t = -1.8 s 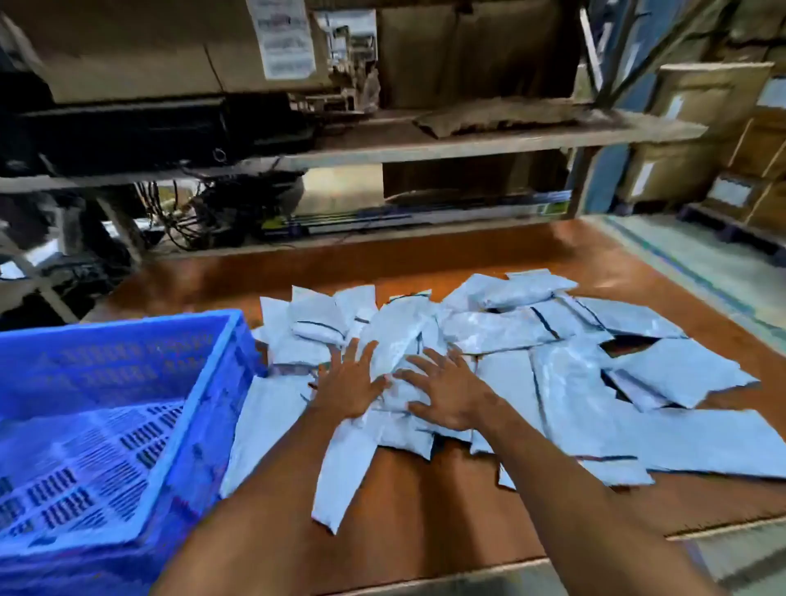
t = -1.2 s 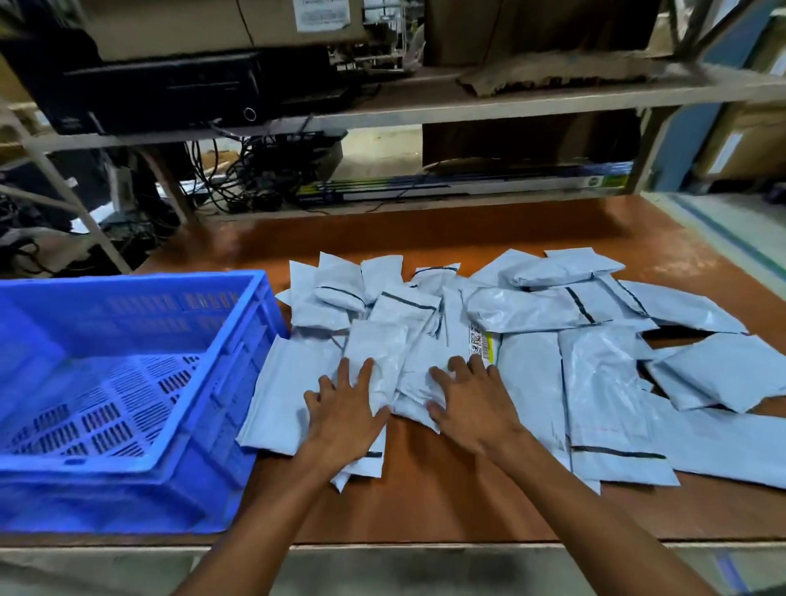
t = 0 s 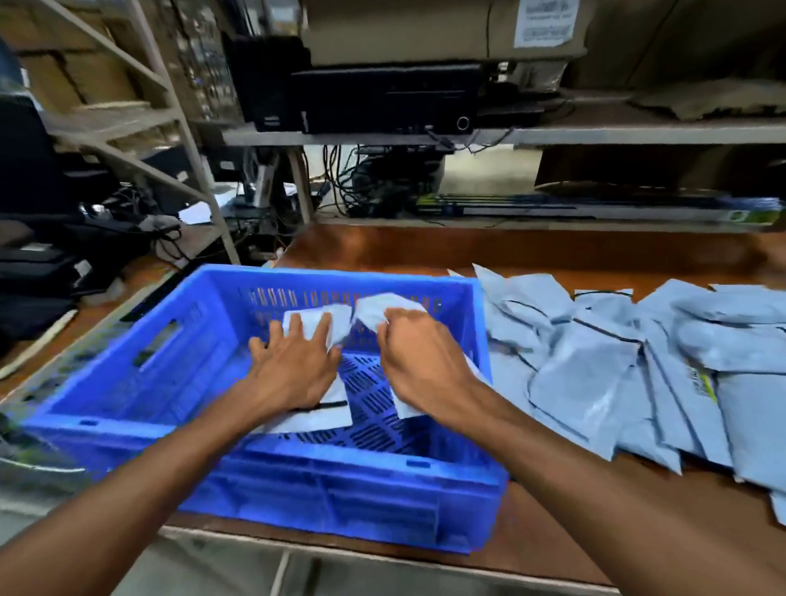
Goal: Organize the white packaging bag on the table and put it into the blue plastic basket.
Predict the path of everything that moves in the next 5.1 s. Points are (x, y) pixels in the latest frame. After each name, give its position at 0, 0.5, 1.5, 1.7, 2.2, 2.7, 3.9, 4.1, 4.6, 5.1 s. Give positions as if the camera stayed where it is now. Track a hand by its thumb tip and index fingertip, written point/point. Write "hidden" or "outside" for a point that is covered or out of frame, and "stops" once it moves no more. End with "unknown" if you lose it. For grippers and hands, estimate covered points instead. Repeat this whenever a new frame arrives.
white packaging bag: (313, 369) (344, 402) stops
white packaging bag: (399, 338) (405, 405) (410, 409) stops
white packaging bag: hidden hidden (582, 458) (585, 453) (592, 480) (592, 465) (213, 402) (212, 408) (226, 390) (226, 390)
white packaging bag with black strip: (587, 375) (587, 375) (584, 364) (601, 382) (614, 458) (611, 437) (283, 396) stops
left hand: (336, 344)/(323, 312) (363, 440)/(357, 384) (535, 422)/(519, 386) (542, 430)/(522, 387) (567, 454)/(545, 402) (565, 452)/(557, 397) (238, 403)/(240, 361) (229, 426)/(252, 366) (278, 349)/(288, 309) (591, 385)/(583, 356)
right hand: (386, 330)/(383, 336) (384, 445)/(405, 430) (584, 407)/(571, 395) (623, 422)/(633, 433) (619, 483)/(609, 435) (645, 476)/(614, 431) (265, 394)/(284, 390) (258, 428)/(272, 377) (298, 332)/(308, 314) (613, 397)/(607, 382)

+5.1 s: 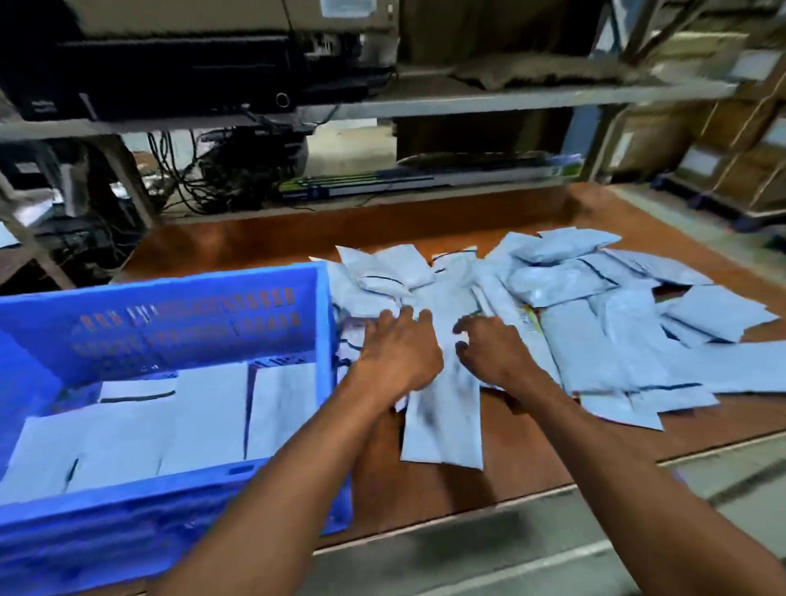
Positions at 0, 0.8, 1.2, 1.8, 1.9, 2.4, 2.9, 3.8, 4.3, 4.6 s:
white packaging bag: (445, 393) (442, 388) (430, 383) (183, 251) (154, 324) (208, 407) (213, 402) stops
white packaging bag with yellow label: (513, 320) (510, 371) (526, 373) (310, 255) (227, 309) (281, 401) stops
white packaging bag: hidden hidden hidden hidden hidden hidden hidden (449, 367) (452, 412) (445, 429)
white packaging bag: hidden hidden (493, 361) (493, 361) (493, 361) (493, 361) (493, 361) (531, 380) (540, 398) (538, 409)
left hand: (430, 342)/(423, 316) (477, 410)/(452, 363) (442, 409)/(431, 374) (191, 270)/(180, 247) (157, 339)/(151, 337) (220, 432)/(215, 392) (261, 311)/(263, 291) (456, 404)/(442, 377) (490, 424)/(472, 383) (470, 452)/(468, 414)
right hand: (459, 346)/(455, 334) (487, 377)/(493, 339) (517, 371)/(509, 338) (295, 261)/(285, 216) (206, 302)/(205, 273) (267, 440)/(279, 409) (281, 285)/(274, 272) (519, 393)/(519, 363) (514, 417)/(517, 378) (527, 431)/(521, 397)

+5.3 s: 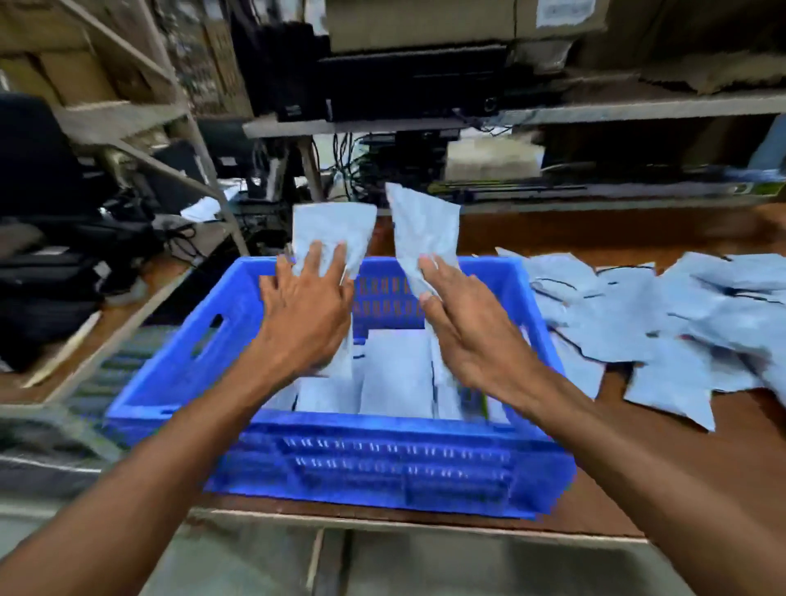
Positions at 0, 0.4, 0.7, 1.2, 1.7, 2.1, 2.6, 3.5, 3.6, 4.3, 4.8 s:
white packaging bag: (329, 276) (272, 371) (273, 378) (279, 375) stops
white packaging bag: (430, 276) (326, 361) (335, 375) (338, 370) stops
white packaging bag with black strip: (559, 273) (559, 273) (559, 273) (559, 273) (559, 273) (548, 277) (604, 343) (595, 417) (594, 419) (687, 252) (375, 352)
white packaging bag with black strip: (673, 381) (673, 381) (673, 381) (673, 381) (673, 381) (642, 384) (691, 388) (678, 465) (672, 465) (768, 277) (450, 356)
left hand: (345, 284)/(338, 244) (286, 363)/(286, 352) (280, 423)/(285, 360) (360, 295)/(354, 269) (594, 305)/(575, 279) (594, 315)/(558, 284) (644, 408)/(622, 377) (633, 437)/(604, 382) (629, 435)/(604, 383) (735, 261)/(710, 175) (400, 341)/(385, 311)
right hand: (427, 294)/(421, 264) (312, 378)/(317, 380) (310, 417)/(322, 363) (379, 275)/(378, 262) (674, 353)/(659, 342) (611, 352)/(608, 324) (690, 402)/(679, 387) (662, 442)/(663, 408) (654, 441)/(657, 401) outside/(770, 252) (448, 347)/(443, 326)

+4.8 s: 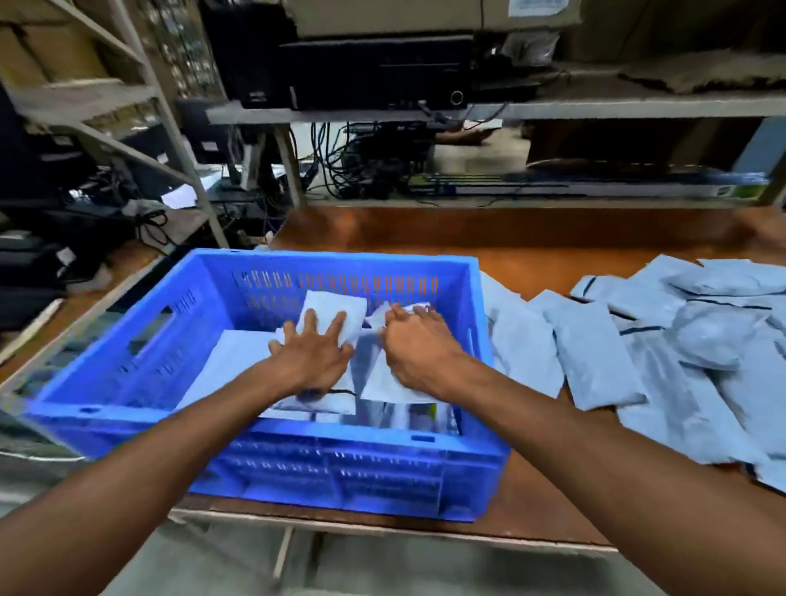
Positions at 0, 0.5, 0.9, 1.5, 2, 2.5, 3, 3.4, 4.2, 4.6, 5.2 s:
white packaging bag with black strip: (325, 350) (347, 371) (353, 368) stops
white packaging bag with black strip: (399, 356) (415, 387) (414, 378) stops
white packaging bag: (526, 347) (526, 347) (526, 347) (523, 362) (525, 386) (430, 210) (224, 334) (237, 357) (225, 358) stops
white packaging bag: (596, 354) (596, 354) (596, 354) (592, 360) (585, 392) (565, 219) (276, 342) (287, 365) stops
white packaging bag: hidden hidden hidden (501, 296) (501, 296) (501, 296) (501, 296) (501, 296) (501, 296) (513, 305) (539, 346)
white packaging bag with black strip: (661, 387) (661, 387) (661, 387) (661, 387) (661, 387) (661, 387) (661, 387) (661, 387) (661, 387) (628, 410) (625, 431)
left hand: (348, 340)/(338, 309) (375, 406)/(367, 346) (517, 287)/(512, 257) (543, 404)/(522, 357) (551, 427)/(548, 381) (472, 242)/(459, 177) (226, 360)/(228, 334) (235, 402)/(237, 357) (602, 358)/(577, 328) (563, 337)/(537, 297) (576, 425)/(565, 404)
right hand: (395, 348)/(394, 326) (417, 426)/(418, 397) (560, 259)/(555, 257) (577, 398)/(577, 369) (579, 422)/(576, 383) (574, 248)/(581, 193) (261, 341)/(273, 322) (245, 407)/(277, 362) (654, 387)/(656, 357) (605, 402)/(610, 368) (623, 409)/(609, 402)

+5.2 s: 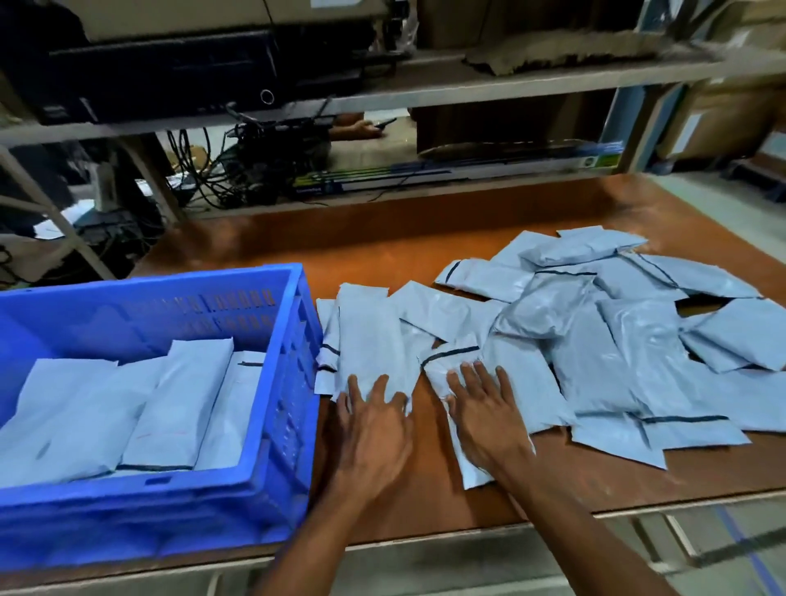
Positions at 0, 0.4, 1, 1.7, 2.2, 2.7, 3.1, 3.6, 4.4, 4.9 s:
white packaging bag: (371, 344) (369, 410) (319, 310) (168, 395) stops
white packaging bag with black strip: (473, 412) (480, 447) (429, 319) (253, 393) (247, 401) (247, 401) (247, 401) (247, 401) (247, 401) hidden
white packaging bag with black strip: (415, 350) (415, 350) (415, 350) (415, 350) (415, 350) (379, 365) (378, 412) (374, 423) outside (88, 412)
white packaging bag: (528, 381) (528, 381) (528, 381) (528, 381) (528, 381) (514, 379) (477, 429) (484, 455) (95, 329) (230, 396)
left hand: (407, 419)/(406, 397) (412, 430)/(391, 389) (343, 326)/(338, 266) (180, 388)/(182, 364) (193, 341)/(195, 304) (428, 395)/(412, 363) (410, 445)/(396, 412) (388, 451)/(391, 409) outside (106, 419)/(115, 377)
right hand: (456, 393)/(457, 385) (440, 439)/(439, 399) (414, 311)/(420, 271) (222, 403)/(251, 365) (201, 318)/(212, 308) (486, 393)/(499, 358) (450, 434)/(459, 402) (456, 445)/(467, 403) (73, 314)/(90, 270) (223, 414)/(233, 380)

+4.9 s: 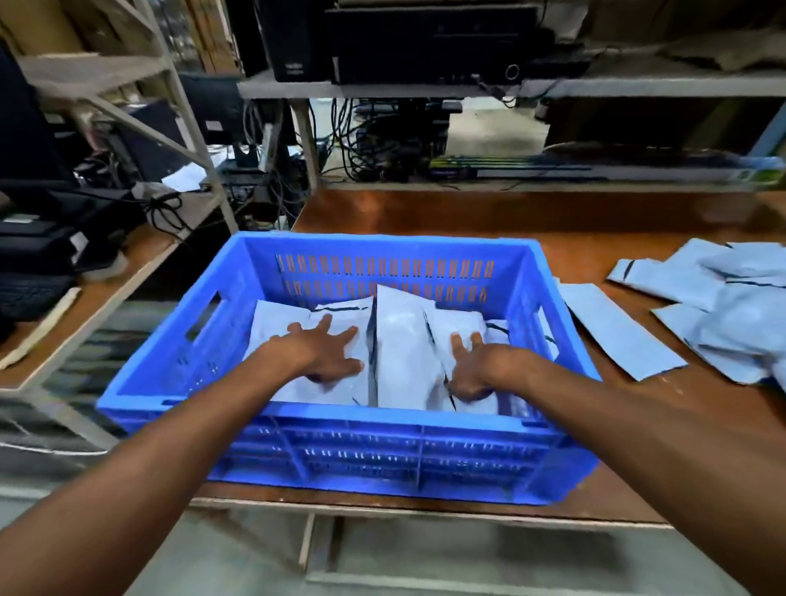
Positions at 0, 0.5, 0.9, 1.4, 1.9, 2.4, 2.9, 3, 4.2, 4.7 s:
white packaging bag: (464, 359) (500, 366) (500, 366) (500, 366) (500, 366) (500, 366) (500, 366) (500, 366) hidden hidden
white packaging bag with black strip: (554, 312) (554, 312) (554, 312) (554, 312) (607, 384) (618, 387) (602, 223) (495, 218) (340, 354) (340, 354)
white packaging bag: (620, 329) (620, 329) (620, 329) (631, 337) (681, 401) (679, 405) (681, 215) (613, 206) (488, 359) (488, 359)
white packaging bag with black strip: (575, 351) (575, 351) (575, 351) (531, 325) (586, 380) (600, 385) stops
left hand: (361, 362)/(350, 326) (359, 335)/(361, 309) (646, 300)/(635, 278) (581, 347)/(565, 322) (646, 386)/(612, 344) (639, 388)/(631, 348) (634, 219)/(637, 148) (519, 211)/(508, 147) (349, 295)/(337, 271) (730, 374)/(699, 349)
right hand: (465, 375)/(454, 345) (478, 352)/(476, 340) (696, 287)/(676, 291) (630, 364)/(620, 344) (659, 397)/(655, 360) (689, 396)/(654, 391) (684, 214)/(671, 177) (612, 204)/(601, 169) (494, 292)/(497, 277) (756, 376)/(746, 357)

